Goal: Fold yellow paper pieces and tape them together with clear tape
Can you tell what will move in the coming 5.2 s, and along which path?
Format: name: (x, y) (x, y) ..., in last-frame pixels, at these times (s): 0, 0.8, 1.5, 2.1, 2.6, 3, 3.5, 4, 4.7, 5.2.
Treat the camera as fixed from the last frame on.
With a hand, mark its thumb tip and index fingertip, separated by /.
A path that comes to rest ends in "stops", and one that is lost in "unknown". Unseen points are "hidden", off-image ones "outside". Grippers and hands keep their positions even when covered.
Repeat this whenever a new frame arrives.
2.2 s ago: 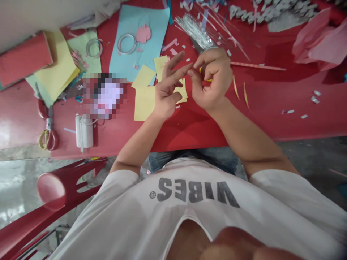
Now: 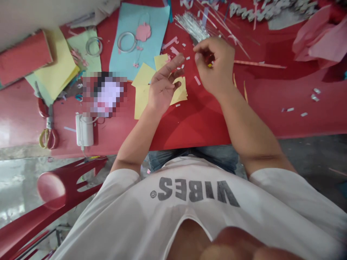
joined yellow paper pieces: (180, 90) (180, 90) (180, 90) (180, 90) (178, 90) (180, 84) (176, 77) (179, 85) (182, 90) (182, 91)
left hand: (173, 83)/(181, 59) (182, 86)/(188, 62) (184, 89)/(188, 58) (178, 86)/(173, 50) (181, 94)/(179, 56) (176, 78)/(166, 51) (171, 72)/(157, 44) unknown
right hand: (199, 54)/(192, 52) (190, 68)/(196, 70) (185, 70)/(189, 69) (197, 61)/(191, 63) (186, 81)/(183, 70) (182, 77)/(183, 67) (188, 63)/(189, 59) (183, 73)/(181, 69) (183, 77)/(184, 78) (182, 77)/(184, 79)

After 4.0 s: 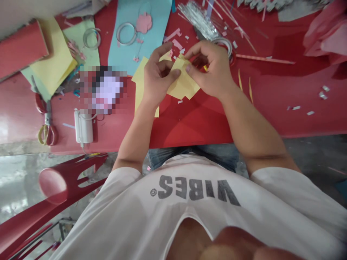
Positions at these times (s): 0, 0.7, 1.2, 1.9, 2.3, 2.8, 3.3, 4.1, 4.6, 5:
joined yellow paper pieces: (183, 79) (185, 86) (185, 87) (185, 90) (185, 82) (188, 85) (183, 74) (187, 62) (185, 65) (187, 68)
right hand: (186, 67)/(185, 62) (186, 72)/(187, 72) (185, 72)/(187, 74) (185, 73)/(185, 75) (187, 72)/(186, 72) (188, 69)/(185, 70) (190, 65)/(194, 45) (184, 63)/(186, 54) (183, 68)/(184, 59) (182, 69)/(183, 60)

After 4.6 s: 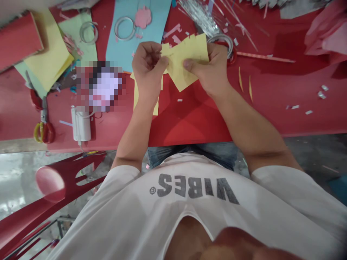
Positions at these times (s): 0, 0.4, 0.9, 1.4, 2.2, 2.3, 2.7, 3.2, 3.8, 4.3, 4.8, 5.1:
joined yellow paper pieces: (185, 61) (187, 63) (189, 62) (189, 61) (187, 62) (185, 61) (181, 67) (179, 69) (183, 85) (184, 89) (183, 86) (184, 84)
left hand: (168, 54)/(162, 50) (172, 57)/(164, 52) (178, 59)/(167, 55) (174, 58)/(163, 56) (176, 63)/(162, 48) (173, 61)/(160, 47) (171, 63)/(161, 42) (172, 65)/(161, 42) (180, 83)/(177, 51) (179, 85)/(181, 54) (185, 79)/(180, 54) (187, 73)/(180, 55)
right hand: (183, 64)/(184, 55) (183, 66)/(183, 56) (183, 64)/(186, 57) (185, 62)/(186, 54) (198, 40)/(201, 60) (195, 43)/(198, 59) (187, 57)/(193, 59) (188, 60)/(190, 54) (188, 64)/(185, 66) (187, 68)/(186, 71) stops

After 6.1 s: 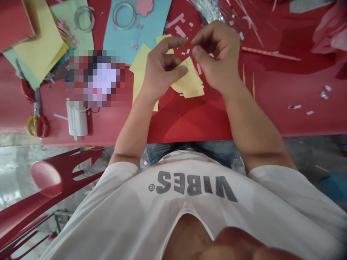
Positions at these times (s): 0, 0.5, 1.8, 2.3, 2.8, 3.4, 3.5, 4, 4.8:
joined yellow paper pieces: (188, 79) (189, 87) (195, 86) (193, 87) (195, 91) (187, 77) (187, 76) (184, 74) (184, 76)
left hand: (187, 70)/(186, 43) (187, 78)/(193, 44) (195, 73)/(194, 27) (192, 71)/(188, 27) (194, 77)/(196, 35) (187, 60)/(174, 23) (186, 62)/(175, 24) (184, 67)/(181, 23) (183, 74)/(184, 34)
right hand: (195, 52)/(194, 46) (198, 50)/(192, 47) (197, 51)/(188, 44) (204, 41)/(198, 38) (200, 47)/(201, 51) (189, 58)/(186, 57) (189, 58)/(185, 57) (192, 57)/(185, 60) (191, 66)/(185, 70)

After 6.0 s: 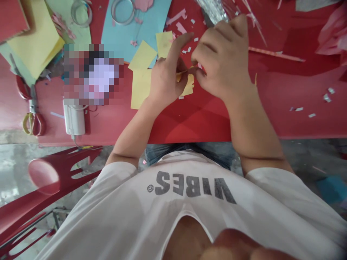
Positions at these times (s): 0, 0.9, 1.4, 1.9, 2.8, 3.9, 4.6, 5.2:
joined yellow paper pieces: (187, 80) (185, 78) (184, 78) (184, 79) (181, 77) (184, 74) (181, 74) (182, 76)
left hand: (185, 79)/(196, 38) (186, 69)/(184, 34) (186, 70)/(185, 33) (183, 72)/(186, 34) (180, 58)/(181, 32) (185, 68)/(186, 35) (180, 68)/(185, 33) (182, 62)/(182, 36)
right hand: (202, 60)/(187, 70) (193, 63)/(187, 63) (192, 63)/(182, 70) (191, 64)/(179, 72) (188, 66)/(178, 72) (196, 69)/(190, 67) (188, 66)/(184, 68) (187, 65)/(182, 65)

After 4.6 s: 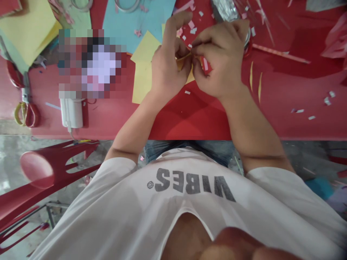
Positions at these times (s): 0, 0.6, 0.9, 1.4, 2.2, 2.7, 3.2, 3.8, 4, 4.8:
joined yellow paper pieces: (189, 68) (189, 70) (189, 71) (189, 71) (192, 70) (192, 72) (194, 71) (194, 73) stops
left hand: (188, 61)/(197, 22) (191, 54)/(194, 24) (202, 57)/(191, 24) (194, 56)/(189, 24) (194, 55)/(193, 56) (185, 63)/(192, 56) (200, 52)/(193, 53) (200, 58)/(191, 55) (202, 59)/(193, 50) (193, 61)/(202, 50)
right hand: (196, 59)/(191, 61) (195, 58)/(190, 58) (197, 56)/(188, 56) (197, 59)/(188, 60) (201, 61)/(189, 62) (201, 55)/(192, 44) (206, 52)/(199, 48) (203, 54)/(198, 57) stops

